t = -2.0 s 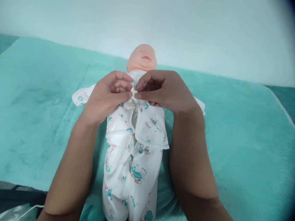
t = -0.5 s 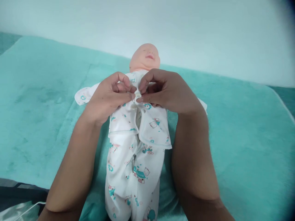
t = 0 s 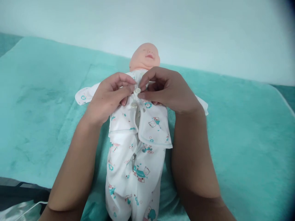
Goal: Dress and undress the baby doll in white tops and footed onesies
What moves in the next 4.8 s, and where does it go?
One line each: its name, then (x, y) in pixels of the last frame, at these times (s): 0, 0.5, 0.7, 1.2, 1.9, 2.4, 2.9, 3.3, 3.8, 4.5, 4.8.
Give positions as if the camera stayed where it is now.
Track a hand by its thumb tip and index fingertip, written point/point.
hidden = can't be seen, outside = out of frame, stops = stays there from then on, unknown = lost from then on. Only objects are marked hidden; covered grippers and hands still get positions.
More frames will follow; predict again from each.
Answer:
white baby top with teal prints: (140, 108) (137, 103) (138, 106) (143, 106) (144, 107) (142, 107) (142, 108) (141, 111) (140, 117) (139, 104) (139, 105)
left hand: (134, 89)/(135, 87) (135, 110)/(132, 111) (136, 112)/(132, 114) (143, 119)/(141, 117) (145, 117)/(144, 108) (137, 120)/(143, 109) (137, 118)/(137, 109) (134, 115)/(135, 112) (107, 137)/(110, 137) (85, 99)/(84, 88) (70, 98)/(75, 93)
right hand: (136, 96)/(143, 90) (134, 119)/(150, 124) (137, 120)/(146, 127) (144, 118)/(149, 119) (140, 123)/(145, 117) (138, 123)/(145, 117) (136, 126)/(148, 118) (149, 119)/(153, 118) (154, 152)/(159, 149) (195, 103)/(197, 101) (208, 101)/(209, 99)

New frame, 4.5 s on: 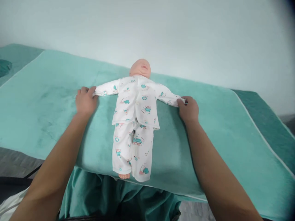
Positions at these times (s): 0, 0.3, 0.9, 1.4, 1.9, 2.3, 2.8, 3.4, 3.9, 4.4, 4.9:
baby doll: (136, 110) (136, 110) (136, 110) (136, 110) (136, 110) (136, 110) (136, 110) (136, 110) (136, 110) (136, 108) (139, 101)
white baby top with teal prints: (137, 101) (137, 101) (137, 100) (137, 100) (136, 100) (137, 101) (137, 101) (137, 101) (137, 101) (137, 99) (141, 93)
white baby pants with teal prints: (133, 147) (133, 147) (133, 147) (133, 147) (133, 147) (133, 147) (133, 141) (132, 145) (131, 146) (131, 144) (134, 135)
left hand: (95, 96)/(95, 88) (85, 94)/(88, 91) (87, 94)/(86, 90) (112, 130)/(114, 125) (109, 125)/(110, 125) (114, 157)/(116, 149) (119, 173)/(122, 168) (117, 176)/(119, 174) (128, 191)/(134, 193) (121, 101)/(119, 99) (127, 92)/(128, 90)
right hand: (178, 101)/(180, 99) (186, 99)/(187, 97) (174, 104)/(174, 97) (149, 135)/(149, 127) (152, 131)/(151, 130) (161, 141)/(161, 137) (132, 170)/(129, 168) (143, 179)/(147, 172) (144, 188)/(143, 190) (156, 97)/(154, 103) (157, 100)/(154, 95)

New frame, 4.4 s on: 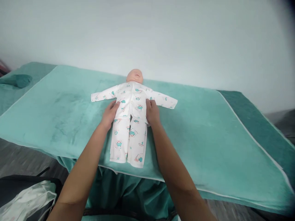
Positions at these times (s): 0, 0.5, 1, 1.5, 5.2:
baby doll: (132, 108) (135, 102) stops
white baby top with teal prints: (132, 100) (136, 95) stops
white baby pants with teal prints: (130, 138) (132, 130) stops
left hand: (119, 102)/(119, 101) (124, 95)/(126, 94) (111, 146)/(113, 143) outside/(125, 220) unknown
right hand: (148, 98)/(148, 104) (149, 101)/(147, 97) (146, 120)/(144, 113) (149, 132)/(146, 126) (156, 135)/(151, 133)

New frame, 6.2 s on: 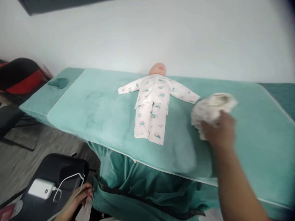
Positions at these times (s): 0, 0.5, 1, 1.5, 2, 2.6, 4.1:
left hand: (94, 187)/(95, 194) (131, 126)/(132, 130) (152, 78)/(156, 75) (152, 79)/(158, 75) (152, 80)/(158, 76) (154, 82)/(157, 80) (154, 93)/(156, 89)
right hand: (202, 120)/(221, 111) (196, 113)/(205, 103) (155, 76)/(157, 74) (166, 75)/(166, 72) (161, 74)/(160, 73) (162, 72)/(161, 74) (156, 90)/(159, 89)

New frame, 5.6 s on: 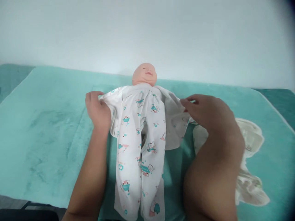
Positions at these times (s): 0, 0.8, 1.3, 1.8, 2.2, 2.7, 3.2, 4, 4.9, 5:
baby doll: (143, 120) (143, 120) (143, 118) (142, 118) (145, 118) (157, 109) (159, 111) (146, 120) stops
white baby top with teal prints: (171, 117) (119, 110) (118, 106) (118, 107) (119, 109) (122, 115) (123, 115) (118, 121) (173, 128) (173, 127)
white baby pants with teal prints: (141, 150) (141, 150) (141, 150) (139, 152) (139, 154) (144, 146) (146, 147) (142, 149) (142, 156) (140, 154)
left hand: (102, 102)/(105, 95) (112, 100)/(114, 90) (112, 101)/(118, 91) (112, 101)/(117, 92) (109, 100)/(116, 92) (103, 102)/(108, 95) (102, 104)/(102, 94) (110, 103)/(115, 93) (171, 104)/(172, 103) (168, 107)/(171, 104)
right hand: (182, 99)/(184, 105) (167, 92)/(162, 91) (121, 99)/(124, 97) (122, 101)/(125, 100) (128, 96)/(121, 92) (141, 90)/(134, 84) (147, 87)/(138, 82) (164, 93)/(157, 89) (179, 100)/(173, 92) (179, 99)/(174, 91)

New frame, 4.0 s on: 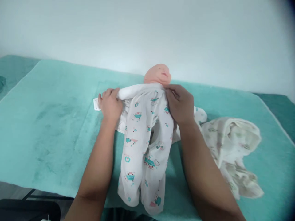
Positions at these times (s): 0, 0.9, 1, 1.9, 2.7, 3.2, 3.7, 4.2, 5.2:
baby doll: (151, 117) (149, 118) (148, 118) (141, 114) (141, 117) (141, 117) (141, 117) (141, 117) (139, 105)
white baby top with teal prints: (123, 117) (178, 126) (178, 125) (172, 118) (171, 132) stops
white baby pants with teal prints: (147, 144) (144, 151) (143, 149) (139, 145) (139, 146) (139, 151) (139, 152) (139, 155) (143, 136)
left hand: (116, 99)/(121, 89) (175, 103)/(176, 102) (173, 106)/(175, 103) (162, 91)/(165, 87) (139, 100)/(134, 95) (139, 103)/(128, 116) (138, 103)/(130, 114) (140, 110)/(131, 117) (128, 115)/(126, 110)
right hand: (170, 92)/(164, 88) (184, 99)/(178, 91) (183, 99)/(179, 91) (202, 100)/(210, 95) unknown

